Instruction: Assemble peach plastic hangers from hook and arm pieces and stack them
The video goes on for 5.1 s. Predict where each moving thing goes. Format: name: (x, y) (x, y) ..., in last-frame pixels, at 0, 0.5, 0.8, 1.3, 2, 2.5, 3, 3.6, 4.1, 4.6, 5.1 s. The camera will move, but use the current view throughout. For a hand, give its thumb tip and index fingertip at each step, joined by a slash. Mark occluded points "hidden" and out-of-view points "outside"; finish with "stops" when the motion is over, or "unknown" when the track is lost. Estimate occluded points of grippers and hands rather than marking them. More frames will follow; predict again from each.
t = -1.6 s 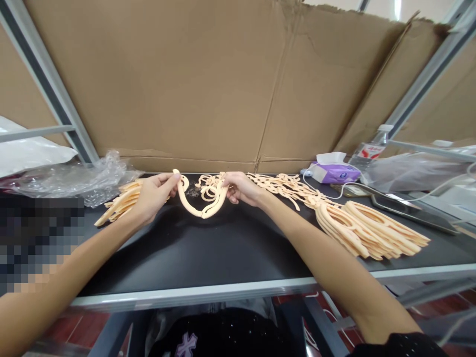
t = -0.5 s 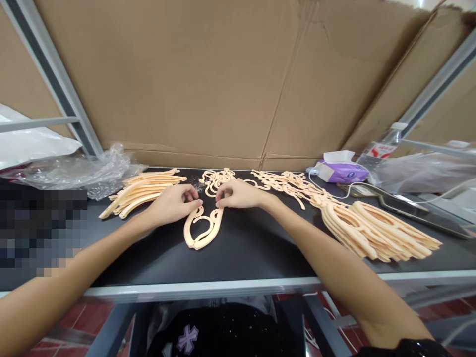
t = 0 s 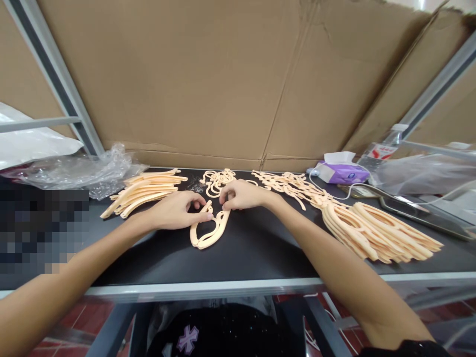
peach folding plastic hanger: (209, 228) (216, 226) (223, 223) (224, 217) (223, 218) (223, 218) (223, 218) (223, 218) (224, 213) (272, 215) (281, 225)
left hand: (213, 217)/(207, 210) (210, 242)/(218, 205) (206, 222)/(207, 199) (212, 212)/(206, 211) (209, 217)/(212, 207) (201, 250)/(204, 219) (203, 251)/(207, 221) (203, 251)/(209, 222) (202, 251)/(211, 225) stops
right hand: (226, 209)/(222, 208) (220, 203)/(223, 211) (224, 207)/(237, 214) (230, 209)/(238, 216) (244, 216)/(243, 220) (241, 239)/(243, 214) (241, 239)/(243, 214) (245, 239)/(240, 216) (217, 253)/(211, 231) (274, 238)/(261, 231) (292, 241)/(284, 225)

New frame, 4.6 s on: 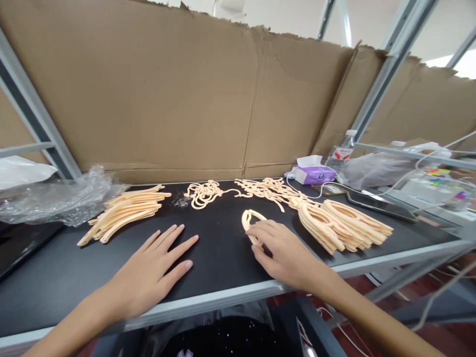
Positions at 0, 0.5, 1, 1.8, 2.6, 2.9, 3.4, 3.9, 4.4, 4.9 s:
peach folding plastic hanger: (254, 221) (263, 230) (280, 239) (272, 230) (268, 232) (266, 231) (266, 230) (265, 226) (261, 227) (260, 228)
right hand: (257, 244)/(245, 238) (273, 244)/(266, 230) (293, 247)/(286, 238) (279, 247)/(280, 230) (271, 245)/(271, 239) (272, 244)/(270, 245) (271, 246)/(268, 243) (269, 242)/(266, 220) (263, 238)/(261, 212) (270, 241)/(264, 225)

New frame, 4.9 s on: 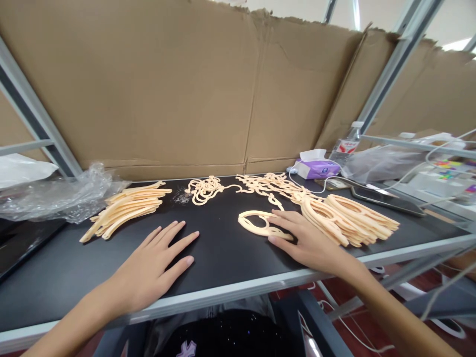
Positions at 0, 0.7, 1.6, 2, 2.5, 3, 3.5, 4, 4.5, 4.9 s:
peach folding plastic hanger: (261, 224) (260, 224) (267, 228) (286, 236) (344, 216) (341, 213) hidden hidden hidden hidden
right hand: (271, 236)/(265, 221) (270, 237)/(265, 227) (277, 239)/(276, 218) (301, 247)/(302, 225) (340, 223)/(360, 215) (333, 220)/(341, 207) (220, 204)/(219, 202) (218, 200)/(214, 194) (207, 212)/(206, 214) (208, 203)/(208, 208)

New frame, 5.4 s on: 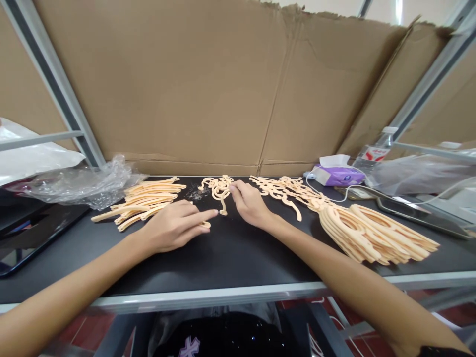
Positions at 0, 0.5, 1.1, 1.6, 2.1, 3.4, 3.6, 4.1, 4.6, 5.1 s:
peach plastic hook piece: (224, 202) (217, 202) (202, 193) (197, 181) (197, 187) (191, 197) (190, 195) (188, 197) (191, 201) (202, 184)
peach plastic hanger arm piece: (202, 224) (206, 235) (201, 231) (206, 225) (211, 226) (222, 221) (220, 219) (212, 214) (217, 212) (228, 196)
left hand: (205, 226)/(216, 213) (209, 221)/(208, 216) (196, 202)/(196, 204) (195, 197)/(194, 203) (199, 204)/(199, 207) (205, 221)/(195, 224) (206, 218)/(198, 221) (205, 214)/(197, 222) (205, 210)/(197, 230) (201, 214)/(204, 218)
right hand: (231, 188)/(230, 195) (229, 188)/(228, 196) (203, 223)/(214, 191) (209, 235)/(213, 239) (211, 227)/(209, 227) (208, 205)/(208, 212) (210, 204)/(210, 208) (214, 214)/(214, 220) (204, 222)/(211, 227) (214, 201)/(218, 210)

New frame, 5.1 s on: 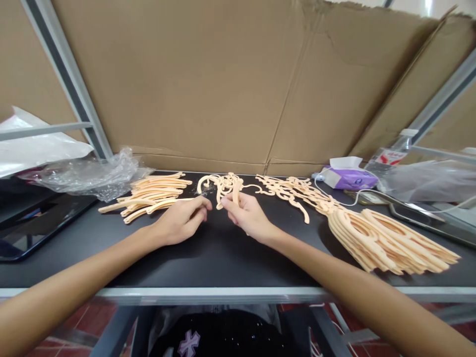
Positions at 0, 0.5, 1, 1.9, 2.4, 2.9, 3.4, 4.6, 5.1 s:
peach plastic hook piece: (208, 180) (202, 187) (202, 191) (199, 205) (199, 214) (202, 225) (206, 223) (209, 220) (219, 204)
peach plastic hanger arm piece: (236, 193) (229, 198) (228, 201) (220, 213) (219, 217) (219, 220) (220, 220) (222, 221) (225, 218)
left hand: (206, 211)/(209, 215) (213, 211)/(208, 220) (213, 215)/(208, 222) (206, 213)/(208, 214) (203, 215)/(202, 220) (201, 219)/(201, 223) (206, 222)/(201, 226) (206, 220)/(200, 228) (213, 224)/(211, 219)
right hand: (221, 198)/(224, 208) (217, 203)/(224, 213) (215, 209)/(218, 215) (223, 212)/(222, 217) (223, 216)/(225, 222) (226, 218)/(229, 224) (231, 219)/(231, 224) (227, 219)/(226, 225) (225, 218)/(226, 226)

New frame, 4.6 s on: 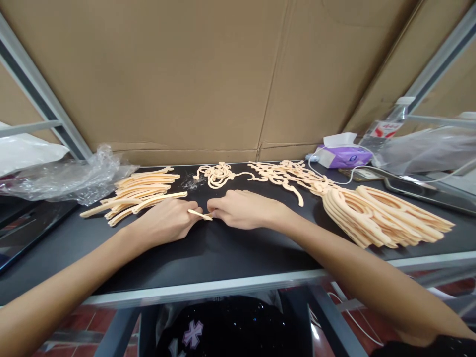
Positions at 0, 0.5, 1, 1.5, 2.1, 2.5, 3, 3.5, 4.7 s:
peach plastic hook piece: (199, 214) (208, 197) (208, 193) (198, 211) (185, 177) (219, 191) (220, 194) (191, 162) (225, 222)
peach plastic hanger arm piece: (211, 214) (214, 211) (221, 215) (215, 216) (209, 198) (206, 204) (202, 210) (201, 200) (206, 224)
left hand: (196, 215)/(191, 223) (203, 218)/(202, 213) (204, 217)/(195, 218) (203, 218)/(201, 219) (196, 195)/(197, 205) (195, 197)/(211, 193) (194, 198)/(212, 201) (190, 193)/(203, 194) (207, 225)/(206, 226)
right hand: (216, 212)/(217, 218) (215, 211)/(217, 219) (216, 223)/(211, 221) (218, 220)/(214, 221) (210, 205)/(218, 206) (206, 212)/(206, 214) (203, 217)/(195, 213) (202, 207)/(210, 214) unknown

